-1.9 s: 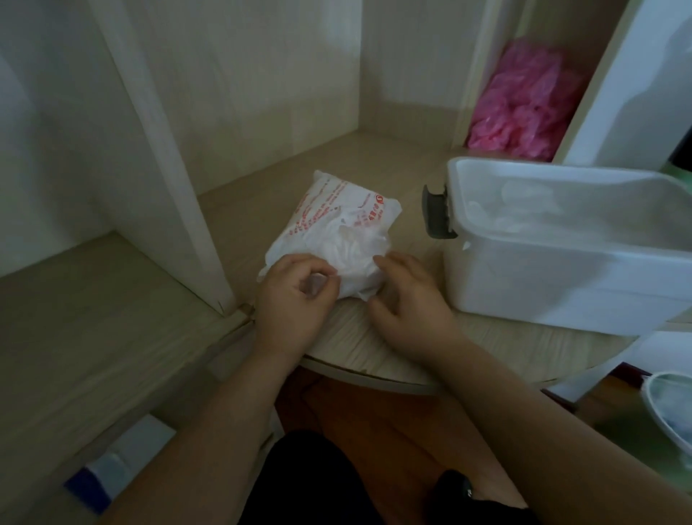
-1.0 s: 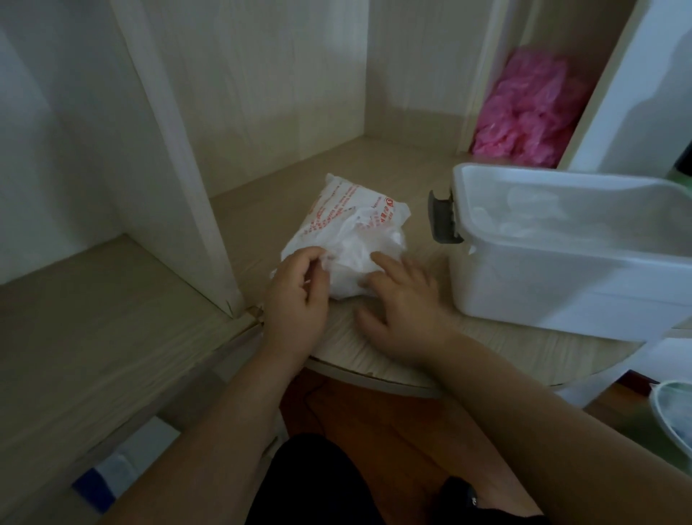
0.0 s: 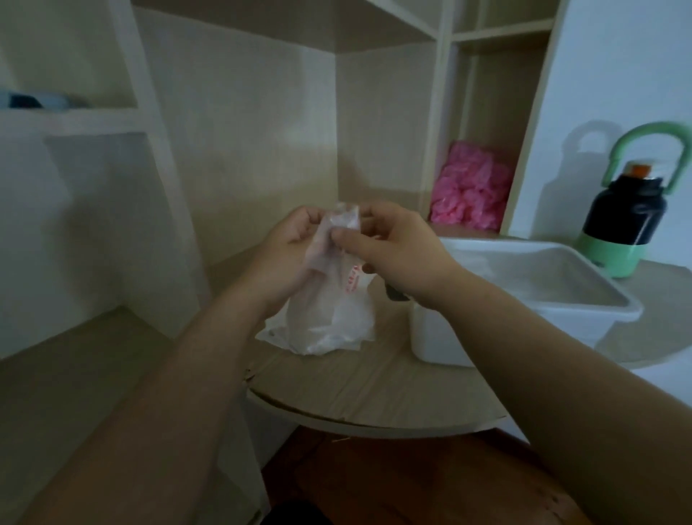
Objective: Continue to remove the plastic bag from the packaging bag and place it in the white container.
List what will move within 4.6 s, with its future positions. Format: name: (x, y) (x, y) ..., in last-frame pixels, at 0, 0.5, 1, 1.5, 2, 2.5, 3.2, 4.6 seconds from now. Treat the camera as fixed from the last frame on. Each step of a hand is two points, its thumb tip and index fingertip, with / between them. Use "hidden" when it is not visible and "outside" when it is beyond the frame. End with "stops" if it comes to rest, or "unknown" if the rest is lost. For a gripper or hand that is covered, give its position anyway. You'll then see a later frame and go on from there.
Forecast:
clear plastic glove: (333, 276) (388, 276) (468, 251) (509, 282) (491, 287) hidden hidden hidden
left hand: (347, 215)/(341, 232) (378, 198)/(398, 203) (427, 194)/(417, 166) (481, 297)/(477, 276) (479, 290)/(470, 289) (337, 270)/(345, 257) (325, 332)/(330, 332) (312, 319)/(316, 323)
right hand: (335, 226)/(335, 224) (459, 212)/(456, 215) (525, 221)/(518, 233) (529, 246)/(550, 210) (504, 291)/(502, 270) (363, 262)/(355, 259) (358, 342)/(357, 301) (336, 335)/(332, 298)

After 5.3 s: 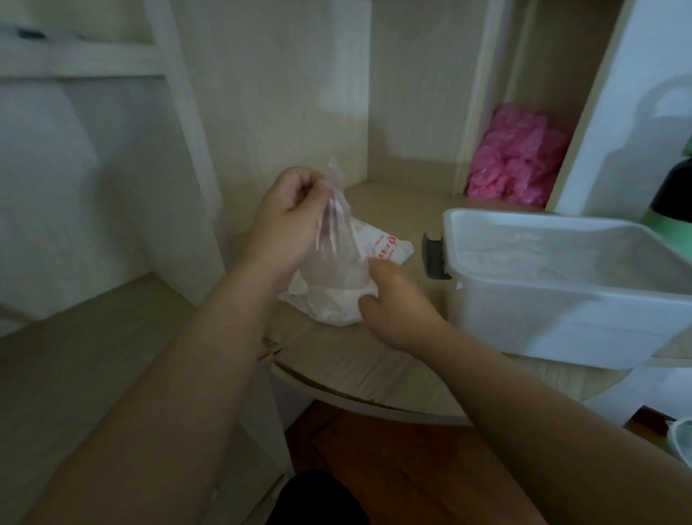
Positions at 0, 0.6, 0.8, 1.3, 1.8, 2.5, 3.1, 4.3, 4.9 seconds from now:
clear plastic glove: (333, 240) (413, 243) (452, 234) (473, 240) (521, 238) (530, 269) hidden hidden hidden
clear plastic glove: hidden hidden hidden hidden hidden hidden hidden (343, 285) (326, 233)
left hand: (322, 182)/(330, 188) (486, 248)/(431, 147) (462, 235)/(472, 157) (514, 169)/(515, 183) (479, 154)/(473, 112) (504, 287)/(511, 269) (487, 196)/(498, 187) (324, 282)/(328, 284) (305, 183)/(322, 187)
right hand: (362, 285)/(352, 251) (478, 157)/(463, 181) (532, 157)/(523, 178) (521, 177)/(537, 149) (577, 215)/(605, 228) (547, 285)/(551, 259) (516, 214)/(516, 194) (350, 323)/(354, 286) (353, 248)/(353, 210)

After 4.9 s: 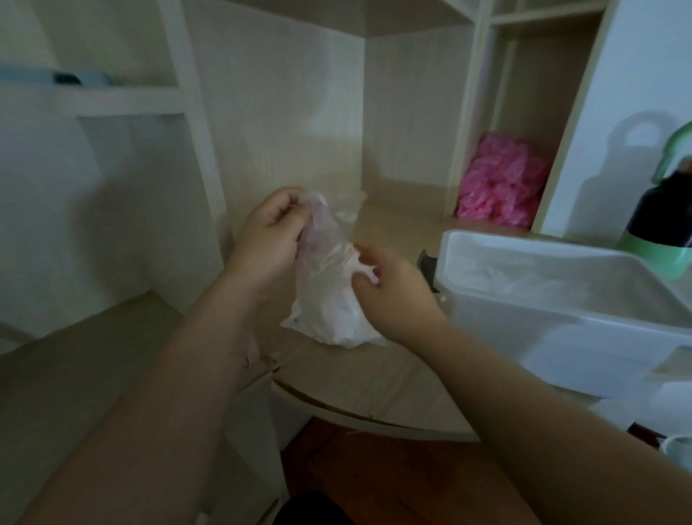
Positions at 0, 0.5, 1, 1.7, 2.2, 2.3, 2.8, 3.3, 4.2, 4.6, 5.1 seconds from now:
clear plastic glove: (327, 254) (356, 312) (418, 303) (458, 283) (503, 250) (511, 254) (554, 291) (531, 294) hidden hidden hidden
left hand: (308, 207)/(324, 212) (388, 207)/(380, 223) (454, 263)/(429, 222) (436, 206)/(448, 217) (461, 176)/(470, 124) (472, 210)/(485, 195) (518, 306)/(516, 277) (518, 281)/(523, 255) (366, 332)/(359, 312) (347, 320)/(350, 320) (328, 307)/(333, 309)
right hand: (352, 268)/(352, 232) (390, 239)/(391, 185) (473, 202)/(470, 190) (508, 228)/(493, 209) (567, 211)/(558, 220) (592, 224)/(600, 232) (588, 244)/(608, 215) (568, 318)/(554, 293) (375, 334)/(371, 296) (374, 337)/(377, 293) (370, 337)/(375, 297)

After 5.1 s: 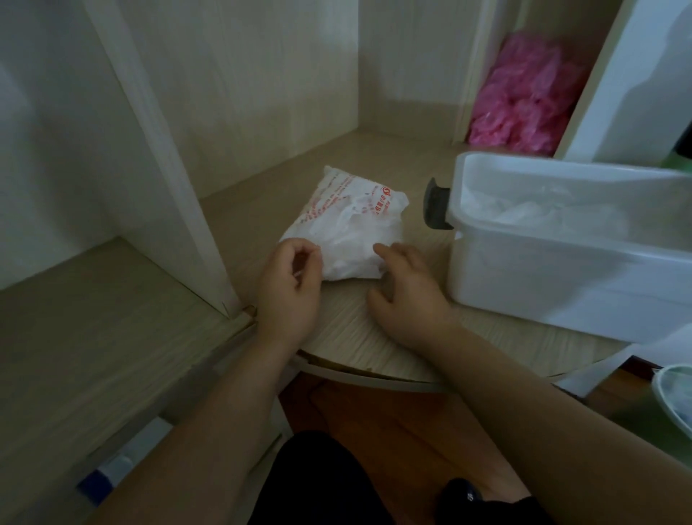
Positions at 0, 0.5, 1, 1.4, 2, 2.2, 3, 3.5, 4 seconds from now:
clear plastic glove: (344, 244) (333, 220) (359, 218) (462, 225) (481, 217) (500, 198) (590, 213) (551, 234) hidden
left hand: (318, 249)/(324, 251) (289, 192)/(298, 199) (372, 126)/(387, 127) (482, 210)/(491, 112) (534, 147)/(527, 148) (511, 157)/(510, 158) (555, 237)/(543, 206) (511, 250)/(511, 253) (445, 155)/(460, 134)
right hand: (368, 282)/(373, 236) (347, 298)/(353, 254) (404, 134)/(418, 62) (534, 126)/(545, 114) (610, 77)/(600, 114) (647, 65)/(614, 90) (676, 167)/outside (588, 271)/(576, 248) (535, 129)/(524, 131)

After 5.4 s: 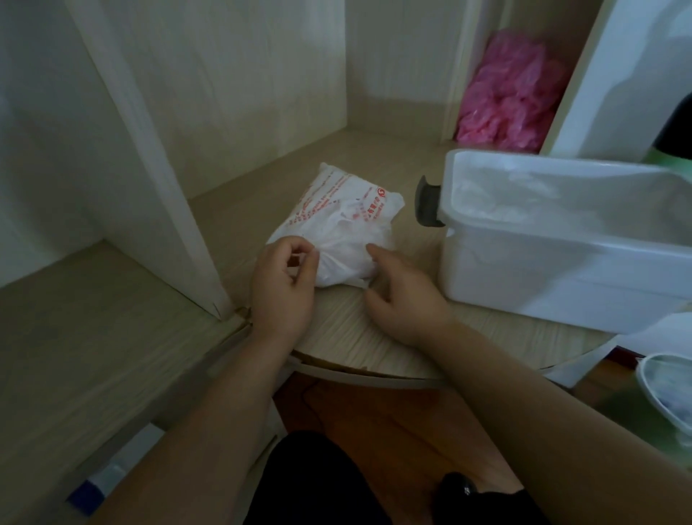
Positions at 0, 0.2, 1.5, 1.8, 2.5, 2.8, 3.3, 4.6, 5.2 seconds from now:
clear plastic glove: (341, 247) (337, 247) (388, 218) (438, 222) (560, 218) (555, 212) (545, 212) hidden hidden
clear plastic glove: hidden hidden hidden hidden hidden hidden hidden (345, 250) (309, 211)
left hand: (318, 245)/(320, 250) (310, 241)/(316, 243) (423, 175)/(408, 154) (470, 171)/(483, 158) (567, 187)/(562, 164) (527, 234)/(525, 219) (525, 203)/(514, 197) (332, 262)/(336, 262) (270, 169)/(277, 171)
right hand: (362, 283)/(367, 234) (355, 282)/(358, 239) (453, 92)/(448, 140) (498, 117)/(508, 62) (632, 162)/(677, 143) (573, 227)/(563, 197) (577, 207)/(565, 180) (366, 280)/(376, 226) (341, 282)/(342, 253)

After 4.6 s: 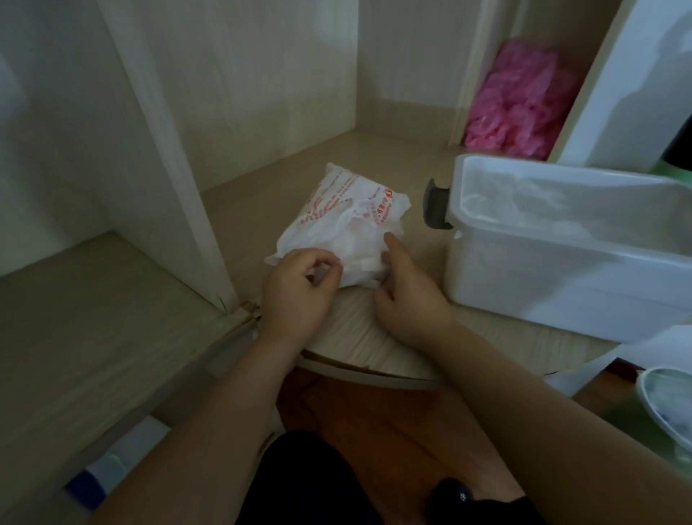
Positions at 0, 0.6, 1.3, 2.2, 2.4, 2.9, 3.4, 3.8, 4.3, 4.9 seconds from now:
clear plastic glove: (351, 249) (318, 208) (364, 231) (449, 269) (427, 270) (422, 260) (449, 213) (541, 184) (584, 221) (548, 223)
left hand: (338, 261)/(342, 260) (281, 165)/(288, 167) (405, 134)/(424, 147) (460, 198)/(474, 197) (422, 145)/(445, 166) (420, 160)/(447, 153) (533, 110)/(522, 124) (535, 76)/(541, 44) (540, 240)/(541, 214) (502, 253)/(506, 257)
right hand: (371, 280)/(383, 227) (346, 280)/(348, 253) (445, 87)/(448, 90) (525, 159)/(519, 121) (540, 162)/(524, 133) (531, 154)/(508, 130) (513, 120)/(529, 144) (619, 147)/(634, 155) (664, 157)/(670, 134) (573, 251)/(571, 218)

